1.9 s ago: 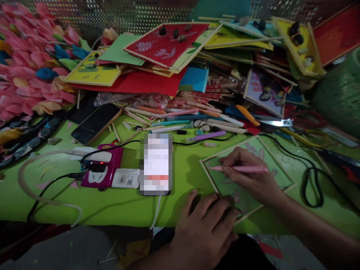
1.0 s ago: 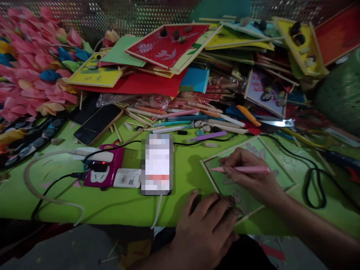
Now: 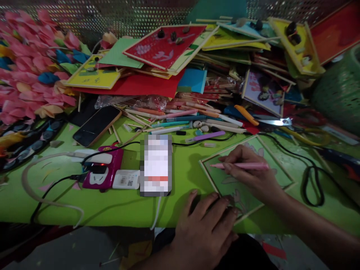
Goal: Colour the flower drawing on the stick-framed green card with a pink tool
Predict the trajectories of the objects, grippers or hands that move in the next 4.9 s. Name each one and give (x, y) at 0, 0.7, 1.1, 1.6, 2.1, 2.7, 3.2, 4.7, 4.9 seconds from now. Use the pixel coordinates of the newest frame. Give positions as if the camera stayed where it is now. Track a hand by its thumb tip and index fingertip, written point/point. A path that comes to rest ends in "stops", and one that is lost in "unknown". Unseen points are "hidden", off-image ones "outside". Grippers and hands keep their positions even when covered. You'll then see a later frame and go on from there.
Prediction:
pink pen: (239, 166) (244, 167) (242, 166) (244, 170) (245, 170) (244, 165) (242, 167) (300, 149) (271, 150)
left hand: (235, 230)/(237, 212) (236, 230)/(237, 212) (235, 230)/(237, 212) (237, 237)/(238, 214) (237, 236)/(238, 214) (235, 230)/(237, 212) (235, 229)/(236, 212) (232, 224)/(237, 210) (231, 222)/(236, 209)
right hand: (222, 163)/(229, 167) (223, 163)/(233, 168) (223, 162)/(231, 167) (225, 165)/(233, 170) (225, 165)/(233, 170) (226, 161)/(233, 165) (223, 165)/(231, 169) (267, 146)/(268, 144) (254, 147)/(256, 142)

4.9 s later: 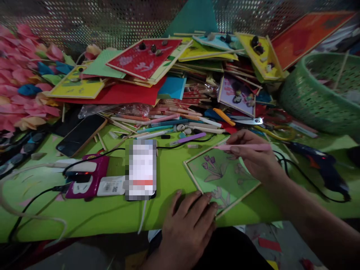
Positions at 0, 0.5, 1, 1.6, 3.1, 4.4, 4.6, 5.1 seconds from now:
pink pen: (242, 148) (222, 161) (221, 161) (221, 161) (223, 163) (226, 160) stops
right hand: (228, 146)/(230, 142) (207, 163)/(213, 163) (205, 163)/(211, 163) (205, 162)/(211, 163) (207, 164)/(213, 166) (210, 159)/(216, 161) stops

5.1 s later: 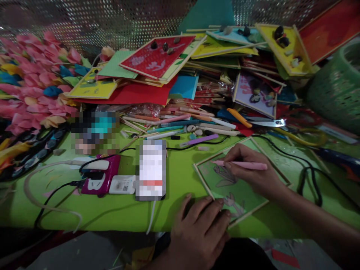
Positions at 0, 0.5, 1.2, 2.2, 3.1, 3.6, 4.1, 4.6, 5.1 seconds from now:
pink pen: (240, 164) (243, 166) (241, 163) (256, 154) (257, 153) (259, 154) (258, 155) (259, 152) (263, 152)
right hand: (222, 163)/(229, 166) (223, 164)/(233, 168) (225, 161)/(231, 164) (239, 155)/(245, 155) (240, 151)/(247, 154) (242, 153)/(249, 155) (240, 156)/(248, 157) (243, 150)/(250, 152) (245, 151)/(253, 154)

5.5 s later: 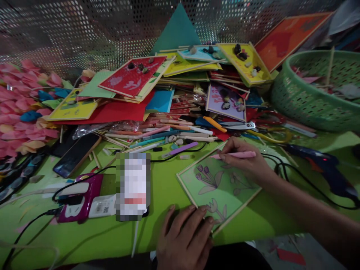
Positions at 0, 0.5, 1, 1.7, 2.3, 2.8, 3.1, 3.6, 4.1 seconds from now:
pink pen: (233, 155) (238, 154) (235, 155) (236, 155) (237, 156) (239, 156) (238, 158) (240, 156) (245, 154)
right hand: (218, 155)/(226, 157) (221, 155)/(231, 156) (220, 156)/(227, 156) (221, 155)/(229, 157) (221, 154)/(231, 157) (222, 156)/(231, 157) (223, 160)/(231, 160) (222, 154)/(232, 157) (229, 151)/(236, 152)

